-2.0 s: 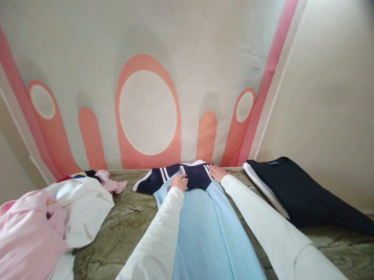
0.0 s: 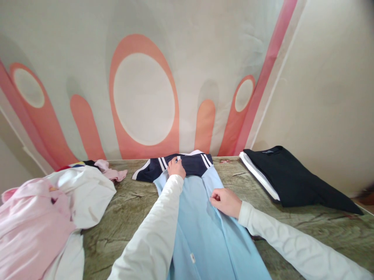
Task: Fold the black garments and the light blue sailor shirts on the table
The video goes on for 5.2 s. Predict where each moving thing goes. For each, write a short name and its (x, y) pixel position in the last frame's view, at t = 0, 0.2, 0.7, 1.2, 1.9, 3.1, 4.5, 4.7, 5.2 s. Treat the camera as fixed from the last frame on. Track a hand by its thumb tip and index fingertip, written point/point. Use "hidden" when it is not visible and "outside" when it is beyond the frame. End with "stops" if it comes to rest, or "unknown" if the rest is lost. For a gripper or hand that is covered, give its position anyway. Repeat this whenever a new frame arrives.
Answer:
left hand: (183, 166)/(183, 160) (202, 170)/(202, 166) (217, 184)/(211, 173) (218, 186)/(211, 173) (210, 197)/(216, 193) outside (221, 236)/(220, 211) (217, 228)/(218, 209) (217, 225)/(218, 211)
right hand: (212, 199)/(214, 203) (211, 199)/(214, 204) (214, 171)/(209, 166) (208, 160)/(208, 156) (212, 172)/(208, 166) (212, 172)/(209, 166) (215, 173)/(212, 168) (215, 185)/(211, 176) (231, 221)/(223, 198)

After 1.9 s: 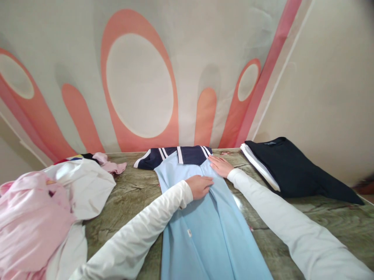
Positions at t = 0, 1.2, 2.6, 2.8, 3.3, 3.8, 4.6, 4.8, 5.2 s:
left hand: (209, 189)/(216, 184) outside/(261, 275) (220, 226)/(220, 202) (216, 218)/(217, 200) (217, 216)/(218, 202) (216, 216)/(218, 203) (222, 239)/(224, 222) (201, 180)/(200, 171) (187, 163)/(182, 154)
right hand: (211, 164)/(208, 158) (212, 164)/(209, 158) (215, 165)/(211, 160) (215, 177)/(211, 168) (230, 212)/(223, 190) (234, 220)/(225, 199) (235, 246)/(226, 218) (227, 175)/(223, 173) (222, 151)/(220, 146)

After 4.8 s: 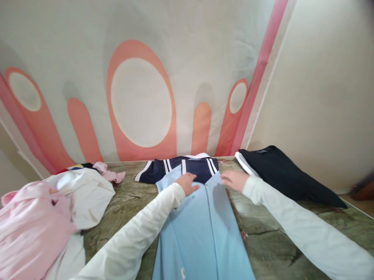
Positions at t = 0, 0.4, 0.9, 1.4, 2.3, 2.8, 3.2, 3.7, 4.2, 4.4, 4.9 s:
light blue sailor shirt: (196, 218) (197, 214) (198, 215) (200, 215) (198, 212) stops
left hand: (199, 188)/(198, 179) (185, 172)/(180, 163) (188, 173)/(188, 166) (186, 173)/(187, 166) (186, 173)/(187, 166) (186, 171)/(188, 162) (185, 173)/(186, 165) (185, 174)/(186, 168) (185, 173)/(184, 166) (192, 175)/(192, 169) (195, 178)/(192, 170)
right hand: (223, 183)/(220, 181) (218, 160)/(216, 155) (217, 159)/(219, 156) (217, 159)/(217, 154) (215, 159)/(211, 157) (212, 155)/(209, 156) (212, 156)/(211, 157) (214, 155)/(213, 156) (203, 173)/(205, 164) (203, 173)/(206, 164) (211, 165)/(213, 160)

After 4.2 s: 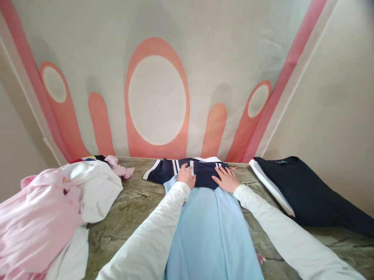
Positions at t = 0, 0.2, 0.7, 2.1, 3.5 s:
left hand: (195, 175)/(193, 167) (202, 178)/(202, 171) (205, 181)/(201, 173) (199, 176)/(197, 169) (187, 252)/(203, 235)
right hand: (213, 177)/(216, 168) (214, 177)/(216, 167) (222, 170)/(224, 164) outside (218, 199)/(213, 187)

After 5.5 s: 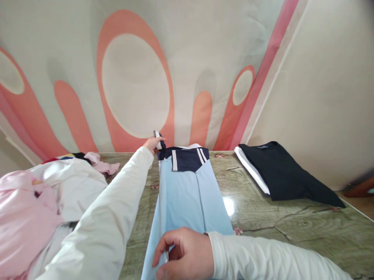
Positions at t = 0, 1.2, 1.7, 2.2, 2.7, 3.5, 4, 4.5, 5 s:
light blue sailor shirt: (190, 206) (189, 206) (190, 204) (189, 204) (188, 201) (188, 198) (189, 199) (190, 204) (190, 209)
left hand: (165, 140)/(163, 141) (171, 154)/(167, 151) (168, 150)/(166, 146) (170, 154)/(165, 150) (168, 158)/(165, 150) (172, 151)/(171, 145) (172, 153)/(172, 146) (181, 164)/(180, 158) (180, 183)/(179, 171)
right hand: outside/(152, 269) outside unknown

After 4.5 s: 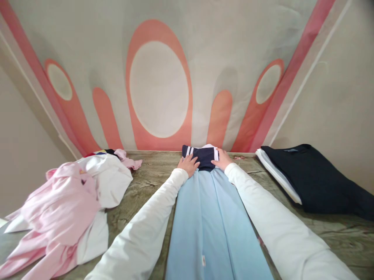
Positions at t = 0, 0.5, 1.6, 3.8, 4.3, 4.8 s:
light blue sailor shirt: (208, 204) (209, 208) (210, 217) (209, 209) (210, 208) (213, 216)
left hand: (199, 164)/(197, 157) (198, 181)/(197, 170) (190, 202)/(192, 187) unknown
right hand: (213, 161)/(217, 149) (221, 170)/(216, 164) outside (273, 273)/(255, 265) (267, 269)/(255, 273) (273, 264)/(267, 268)

